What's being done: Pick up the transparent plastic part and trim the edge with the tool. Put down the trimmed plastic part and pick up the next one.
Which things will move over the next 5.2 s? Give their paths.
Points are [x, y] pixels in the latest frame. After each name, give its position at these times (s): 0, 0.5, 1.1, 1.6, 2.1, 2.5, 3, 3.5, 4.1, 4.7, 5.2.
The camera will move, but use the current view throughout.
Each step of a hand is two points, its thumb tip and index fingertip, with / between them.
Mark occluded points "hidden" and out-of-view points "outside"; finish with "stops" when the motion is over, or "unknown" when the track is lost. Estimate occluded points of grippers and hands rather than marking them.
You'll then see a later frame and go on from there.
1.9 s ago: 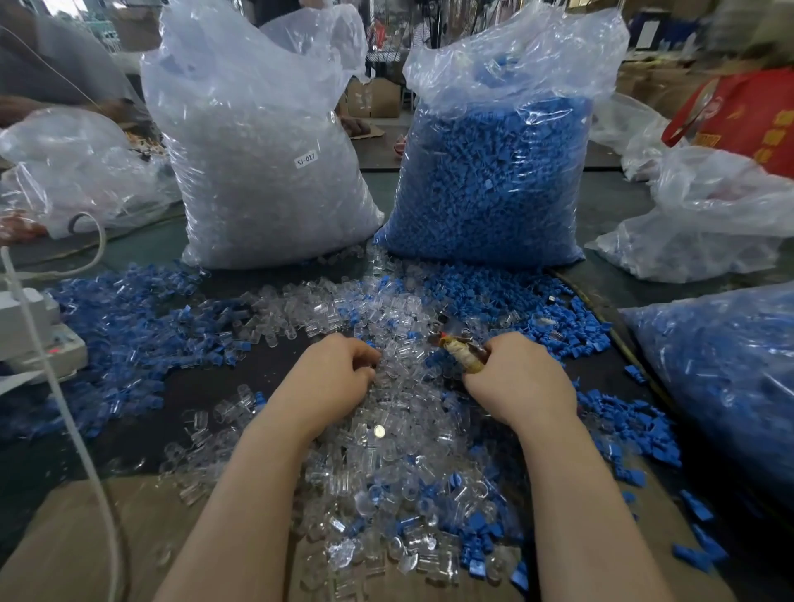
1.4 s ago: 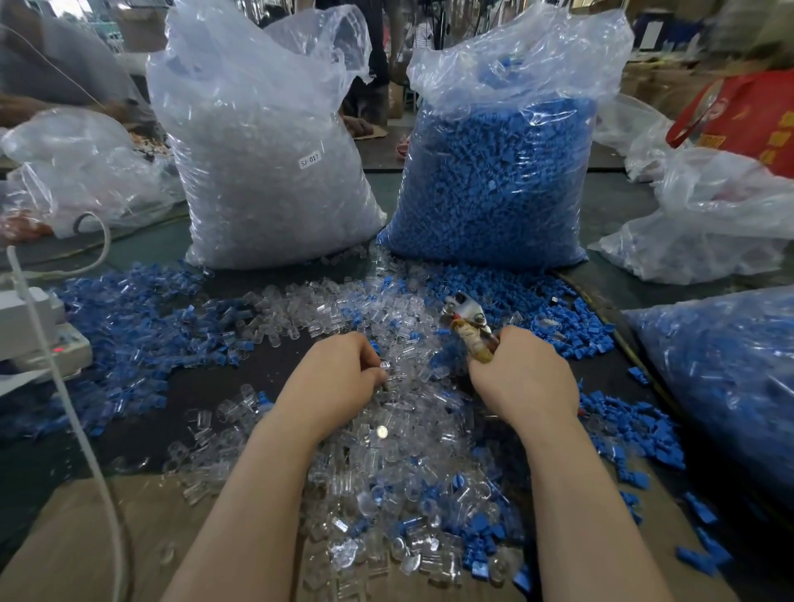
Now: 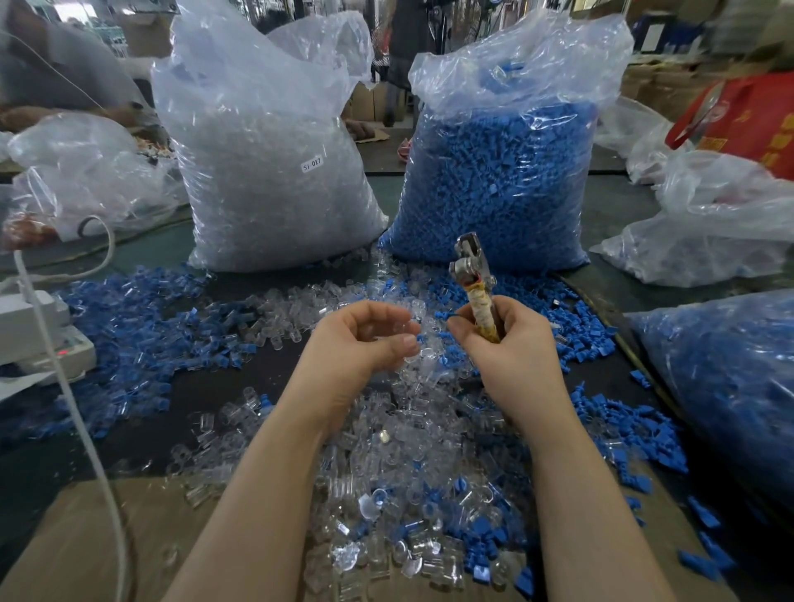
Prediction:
metal pliers with yellow taped handle: [478, 290] [472, 291] [466, 294] [467, 295] [470, 292] [460, 293] [457, 293] [465, 302] [448, 326] [444, 329] [481, 313]
small transparent plastic part: [416, 330] [409, 319] [402, 317] [412, 320] [424, 322] [426, 320] [431, 322] [420, 309] [412, 303] [411, 303] hidden
left hand: [422, 343]/[411, 320] [406, 324]/[413, 298] [406, 327]/[404, 309] [410, 399]/[401, 395] [428, 335]/[424, 316] [429, 326]/[423, 319] [433, 326]/[435, 315] [415, 314]/[415, 312] [404, 306]/[406, 302] [403, 304]/[408, 303] [230, 331]/[233, 330]
right hand: [447, 317]/[458, 326] [442, 316]/[454, 326] [438, 317]/[448, 329] [443, 319]/[454, 332] [442, 317]/[454, 332] [437, 318]/[450, 328] [438, 321]/[446, 329] [445, 337]/[444, 334] [438, 369]/[436, 356] [450, 373]/[442, 365] [480, 334]/[479, 323]

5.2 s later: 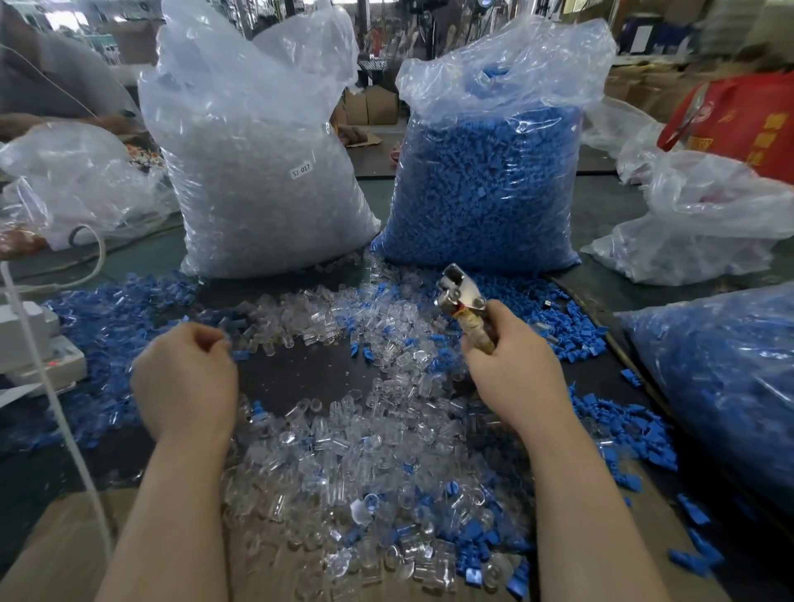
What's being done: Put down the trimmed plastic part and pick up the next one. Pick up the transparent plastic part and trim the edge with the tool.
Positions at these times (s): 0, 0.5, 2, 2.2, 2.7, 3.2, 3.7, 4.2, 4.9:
metal pliers with yellow taped handle: [468, 315] [496, 333] [447, 361] [451, 336] [474, 294] [460, 292] [460, 295] [460, 292] [463, 289]
small transparent plastic part: hidden hidden hidden [394, 395] [385, 338] [390, 320] [396, 325] [401, 315] [416, 314]
left hand: [216, 338]/[219, 337] [228, 357]/[193, 350] [386, 395]/[382, 395] [387, 389]/[381, 391] [372, 337]/[392, 331] [385, 327]/[399, 314] [386, 322]/[390, 322] [396, 322]/[398, 312] [416, 320]/[411, 313]
right hand: [468, 336]/[466, 325] [506, 366]/[519, 369] [449, 375]/[471, 380] [453, 359]/[469, 362] [450, 318]/[459, 334] [433, 316]/[436, 325] [431, 320]/[436, 328] [430, 316]/[435, 324] [429, 310]/[433, 312]

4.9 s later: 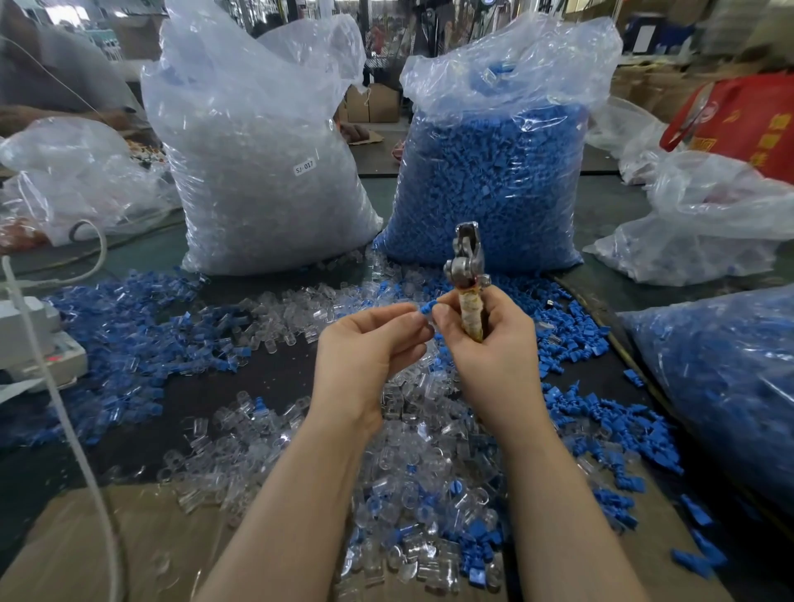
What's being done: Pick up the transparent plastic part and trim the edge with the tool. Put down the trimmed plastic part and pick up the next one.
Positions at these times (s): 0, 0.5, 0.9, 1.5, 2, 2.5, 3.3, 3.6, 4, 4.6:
metal pliers with yellow taped handle: [469, 288] [460, 289] [453, 293] [442, 324] [441, 324] [455, 317] [462, 319] [457, 323] stops
small transparent plastic part: [422, 313] [425, 308] [410, 304] [406, 296] [405, 297] hidden hidden hidden hidden hidden
left hand: [421, 319]/[416, 312] [423, 314]/[424, 305] [410, 307]/[406, 303] [401, 303]/[402, 295] [400, 302]/[400, 296] [208, 350]/[215, 344] [370, 360]/[381, 338] [367, 365]/[369, 353] [369, 371]/[377, 363] [365, 361]/[372, 341]
right hand: [434, 309]/[439, 311] [429, 304]/[434, 310] [424, 318]/[422, 314] [425, 362]/[422, 351] [440, 365]/[427, 359] [449, 348]/[449, 349] [463, 343]/[468, 347] [457, 344]/[464, 352] [447, 347]/[456, 349] [447, 347]/[453, 346]

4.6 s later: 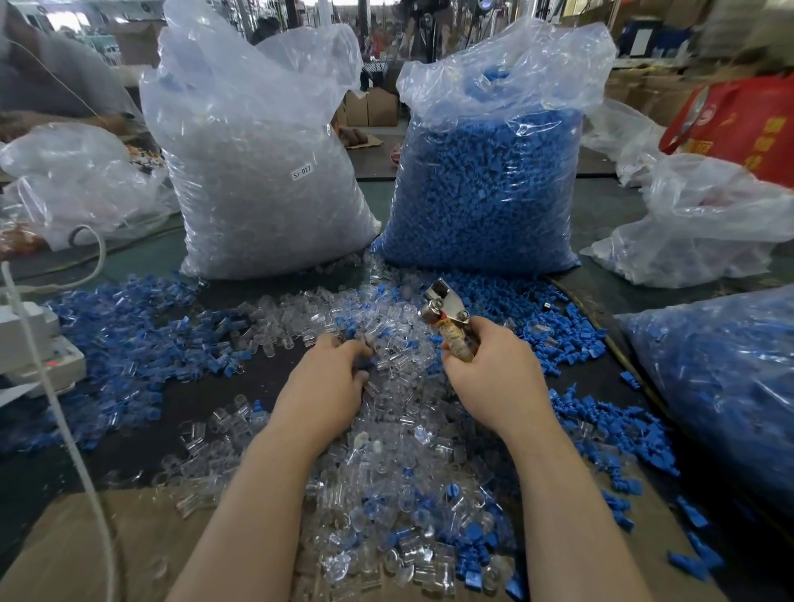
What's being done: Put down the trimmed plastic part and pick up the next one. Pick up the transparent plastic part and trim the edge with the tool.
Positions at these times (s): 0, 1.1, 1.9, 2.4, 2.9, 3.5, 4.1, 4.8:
metal pliers with yellow taped handle: [449, 325] [446, 327] [444, 312] [448, 311] [449, 306] [453, 300] stops
small transparent plastic part: hidden hidden hidden [382, 371] [399, 339] [417, 329] [408, 313] [422, 318]
left hand: [364, 364]/[371, 344] [367, 381]/[404, 360] [413, 348]/[416, 334] [375, 390]/[382, 380] [398, 346]/[398, 341] [425, 341]/[418, 326] [403, 315]/[403, 312] [421, 321]/[422, 315]
right hand: [446, 350]/[451, 349] [441, 351]/[445, 346] [416, 336]/[423, 340] [422, 330]/[433, 340] [426, 330]/[435, 335] [429, 323]/[435, 335] stops

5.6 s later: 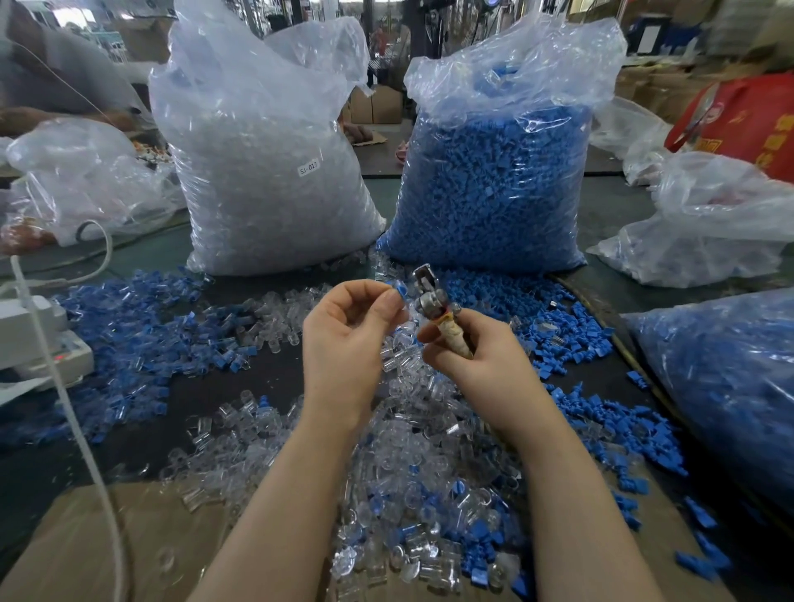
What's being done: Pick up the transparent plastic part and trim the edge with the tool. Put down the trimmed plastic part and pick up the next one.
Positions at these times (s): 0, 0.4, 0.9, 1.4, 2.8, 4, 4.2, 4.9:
metal pliers with yellow taped handle: [443, 318] [437, 324] [433, 324] [451, 313] [458, 318] [485, 328] [459, 350] [450, 356]
small transparent plastic part: [401, 292] [404, 292] [402, 290] [266, 335] hidden hidden hidden hidden
left hand: [396, 295]/[395, 295] [399, 297]/[399, 296] [393, 296]/[395, 295] [259, 329]/[260, 326] [395, 310]/[395, 322] [406, 375]/[402, 355] [402, 378]/[395, 362] [396, 374]/[398, 367]
right hand: [423, 349]/[419, 341] [422, 355]/[418, 346] [431, 359]/[422, 355] [437, 344]/[444, 344] [474, 351]/[483, 332] [491, 357]/[503, 364] [465, 371]/[481, 378] [471, 373]/[482, 375]

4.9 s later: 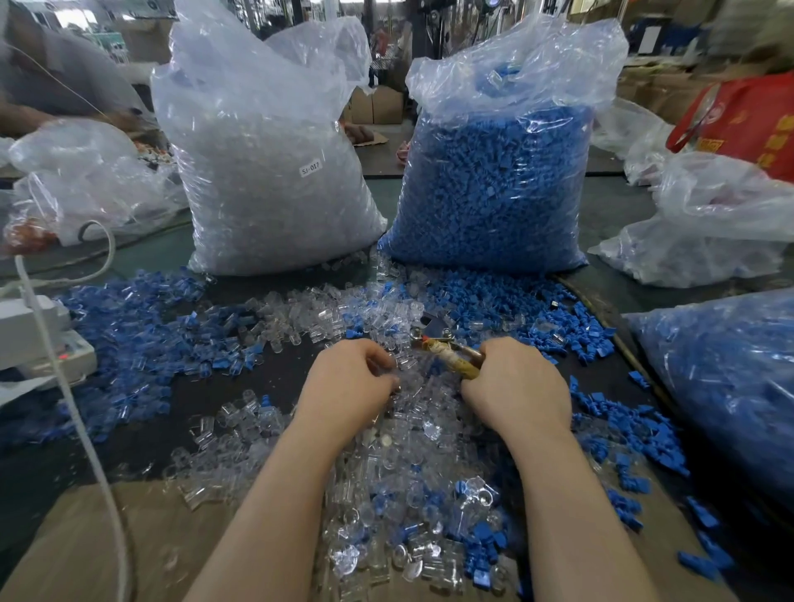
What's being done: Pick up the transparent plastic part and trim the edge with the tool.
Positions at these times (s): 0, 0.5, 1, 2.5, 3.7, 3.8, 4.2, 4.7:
metal pliers with yellow taped handle: [450, 355] [472, 289] [481, 274] [446, 286] [433, 328] [434, 327] [433, 327] [490, 302]
small transparent plastic part: hidden [402, 331] [409, 317] [411, 310] [397, 303] [398, 303] [384, 302] hidden
left hand: [397, 373]/[398, 366] [395, 336]/[399, 327] [411, 324]/[409, 321] [407, 312]/[405, 317] [387, 305]/[391, 304] [387, 305]/[391, 305] [376, 303]/[378, 303] [205, 342]/[206, 332]
right hand: [472, 372]/[482, 374] [453, 328]/[461, 340] [448, 310]/[450, 318] [425, 330]/[426, 325] [447, 381]/[439, 368] [448, 379]/[441, 371] [439, 374]/[438, 367] [495, 327]/[500, 328]

